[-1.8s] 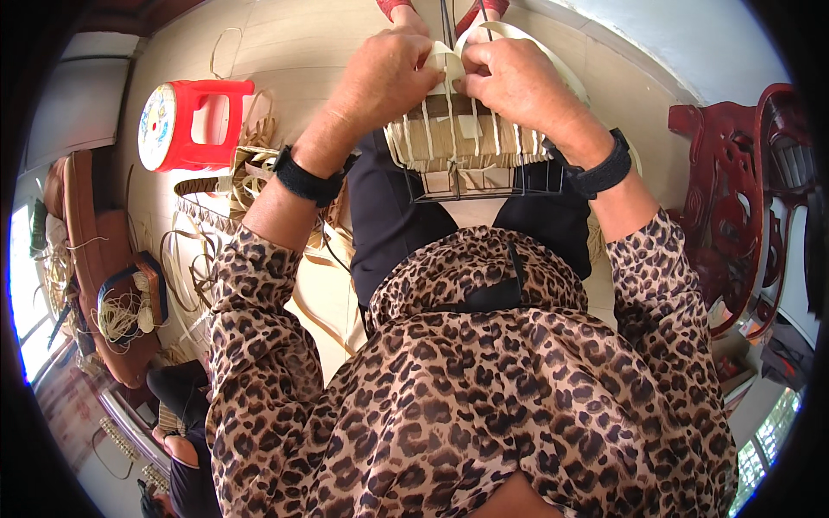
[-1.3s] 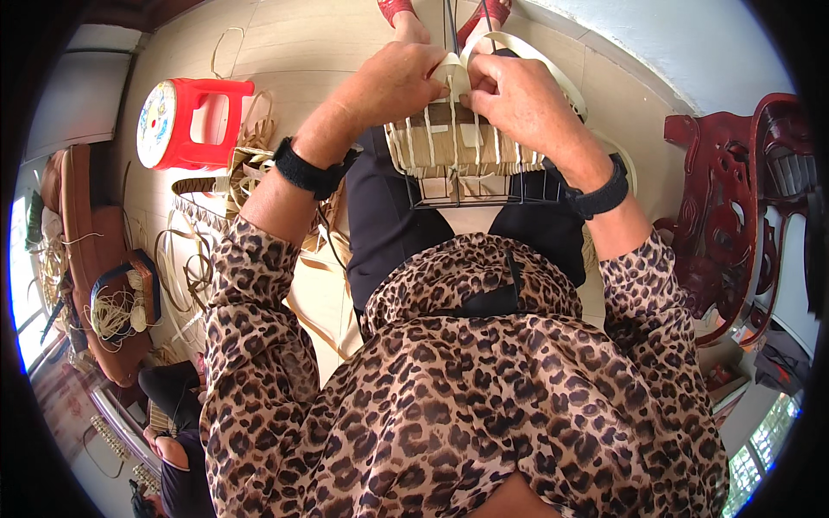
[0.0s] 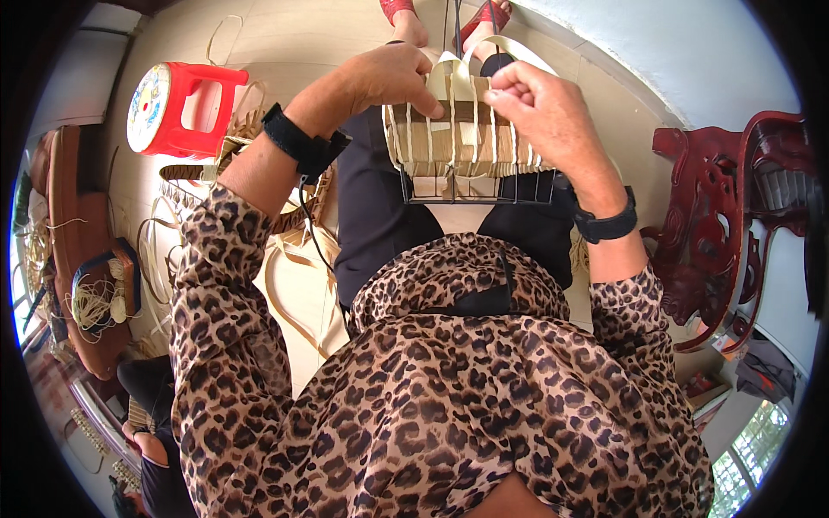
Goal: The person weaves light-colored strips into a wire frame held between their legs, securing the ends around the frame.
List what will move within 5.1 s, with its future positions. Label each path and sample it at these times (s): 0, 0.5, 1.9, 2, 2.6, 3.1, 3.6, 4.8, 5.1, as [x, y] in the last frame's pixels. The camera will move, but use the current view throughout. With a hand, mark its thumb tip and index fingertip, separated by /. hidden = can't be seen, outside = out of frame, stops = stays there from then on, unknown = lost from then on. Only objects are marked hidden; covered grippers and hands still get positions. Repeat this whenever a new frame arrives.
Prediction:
partly woven wire-frame basket: [471, 137] [474, 136] [480, 118] [478, 119] stops
long cream weaving strip: [471, 52] [471, 61] [480, 65] [476, 73] [471, 164] [461, 175] [450, 166] [439, 167] [439, 168]
left hand: [435, 101]/[431, 85] [448, 105]/[445, 83] [452, 97]/[452, 70] [453, 98]/[455, 71] [452, 94]/[457, 61] [443, 176]/[437, 167] [453, 185]/[451, 176] [440, 181]/[438, 166] [437, 183]/[439, 168]
right hand: [495, 86]/[507, 82] [487, 128]/[493, 117] [465, 157]/[473, 148] [457, 175]/[467, 167] [487, 169]/[498, 179] [478, 188]/[484, 191] [465, 187]/[464, 191] [464, 183]/[458, 175] [462, 191]/[451, 175]

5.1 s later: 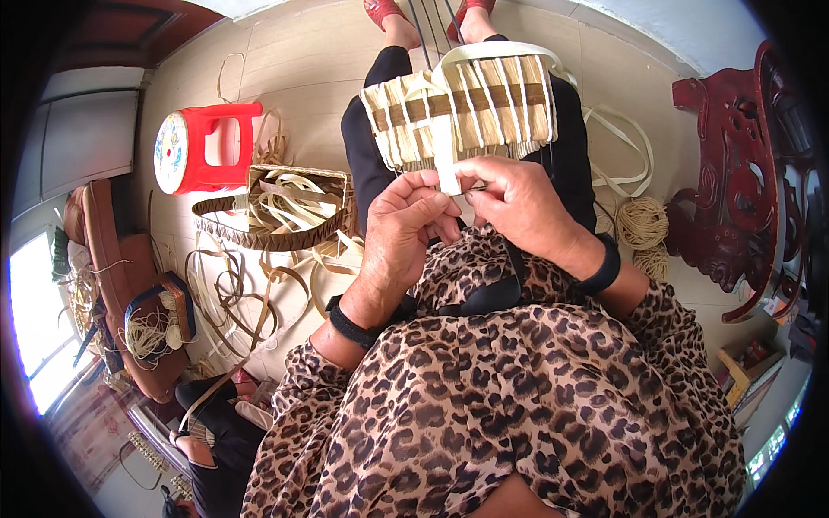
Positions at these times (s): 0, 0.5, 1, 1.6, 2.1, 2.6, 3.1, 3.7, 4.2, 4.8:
long cream weaving strip: [447, 166] [451, 168] [437, 182] [448, 190] [398, 187] [371, 163] [363, 151] [382, 190] [378, 190] [420, 182]
left hand: [447, 181]/[448, 166] [464, 196]/[460, 161] [447, 199]/[459, 196] [461, 204]/[472, 179] [463, 212]/[465, 199] [447, 190]/[446, 173] [440, 182]/[448, 176] [473, 227]/[467, 221] [477, 257]/[485, 248] [461, 220]/[470, 196]
right hand: [473, 184]/[460, 170] [464, 185]/[464, 177] [475, 168]/[463, 148] [460, 242]/[465, 232] [487, 79]/[485, 61] [477, 88]/[492, 73] [455, 73]/[463, 63] [449, 75]/[444, 64] [475, 188]/[471, 182] [467, 286]/[451, 269]

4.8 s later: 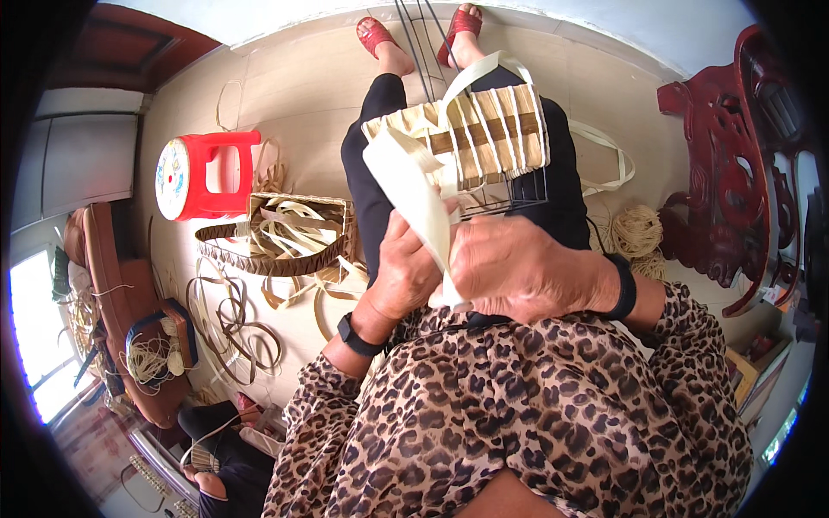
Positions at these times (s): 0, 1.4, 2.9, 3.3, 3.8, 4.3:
long cream weaving strip: [420, 202] [443, 239] [431, 202] [455, 220] [450, 268] [418, 277]
left hand: [460, 238]/[468, 214] [405, 266]/[434, 233] [449, 246]/[455, 235] [475, 263]/[484, 239] [423, 330]/[437, 318] [325, 360]/[351, 359]
right hand: [469, 301]/[454, 285] [429, 324]/[433, 320] [488, 90]/[495, 45] [395, 50]/[395, 62] [458, 7]/[463, 10] [444, 250]/[434, 244]

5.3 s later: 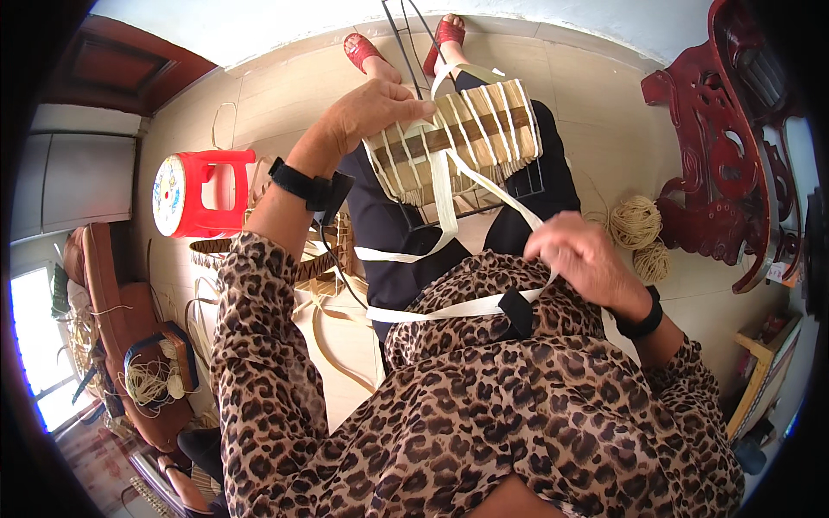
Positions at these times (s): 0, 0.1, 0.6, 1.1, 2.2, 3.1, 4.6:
long cream weaving strip: [518, 210] [509, 210] [477, 202] [553, 256] [564, 245] [549, 237] [461, 214]
left hand: [440, 103]/[428, 115] [438, 99]/[431, 114] [433, 87]/[434, 97] [441, 93]/[439, 103] [436, 91]/[438, 95] [436, 88]/[434, 99] [429, 173]/[420, 162]
right hand: [542, 241]/[547, 245] [518, 189]/[532, 191] [493, 221]/[512, 227] [621, 296]/[634, 296] [655, 289]/[659, 287] [660, 341]/[663, 340] [433, 117]/[423, 110]

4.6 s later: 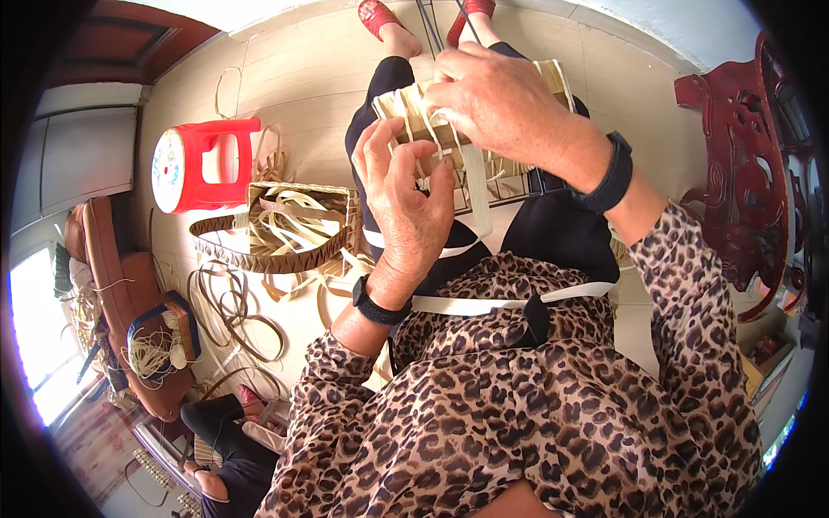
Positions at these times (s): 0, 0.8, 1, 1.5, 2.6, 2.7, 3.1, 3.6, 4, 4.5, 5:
partly woven wire-frame basket: [471, 127] [472, 128] [469, 131] [489, 129] [490, 131] [493, 131] [472, 121] [464, 124] [467, 131] [468, 127] [471, 134]
long cream weaving strip: [478, 201] [477, 200] [479, 201] [492, 198] [497, 202] [496, 200] [471, 196] [473, 199] [479, 197] [476, 195] [479, 202]
left hand: [447, 156]/[439, 143] [443, 159]/[453, 134] [447, 159]/[455, 138] [460, 161]/[469, 135] [458, 151]/[457, 142] [462, 154]/[461, 142] [441, 144]/[435, 134] [434, 160]/[430, 148] [443, 162]/[441, 147] [440, 158]/[442, 144] [438, 154]/[446, 141]
right hand: [457, 97]/[446, 89] [452, 97]/[437, 97] [481, 109]/[498, 118] [500, 175]/[514, 182] [508, 192]/[524, 197] [508, 194]/[523, 196] [487, 188]/[501, 195] [448, 102]/[437, 98] [443, 106]/[445, 107] [436, 104]/[442, 104] [437, 104]/[438, 107]

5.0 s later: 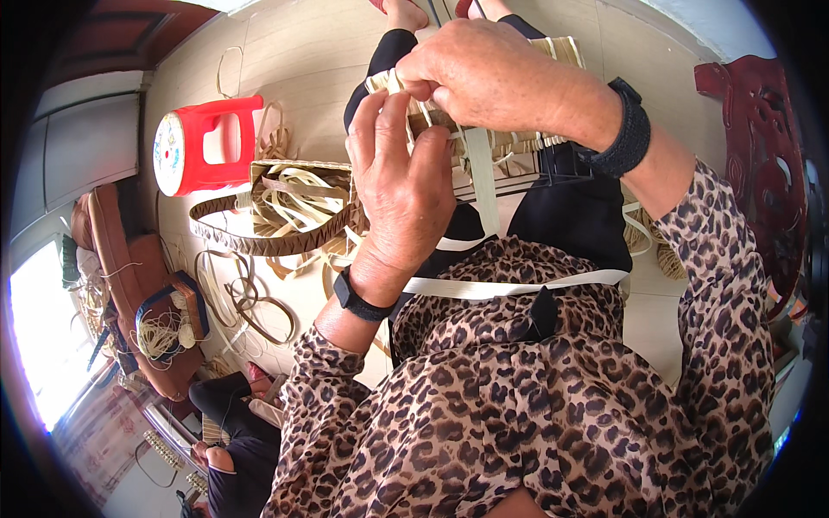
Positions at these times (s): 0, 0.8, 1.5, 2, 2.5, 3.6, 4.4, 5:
long cream weaving strip: [484, 186] [483, 185] [488, 194] [476, 186] [480, 180] [500, 174] [497, 174] [502, 186]
left hand: [440, 132]/[448, 117] [449, 128]/[453, 116] [450, 126]/[451, 113] [444, 126]/[447, 119] [441, 126]/[441, 116] [435, 98]/[436, 37] [444, 93]/[447, 44] [454, 83]/[446, 57]
right hand: [437, 77]/[439, 80] [508, 156]/[530, 175] [496, 150]/[514, 160] [489, 127]/[512, 124] [476, 106]/[493, 95] [497, 90]/[490, 62] [501, 89]/[497, 55] [498, 107]/[495, 105]

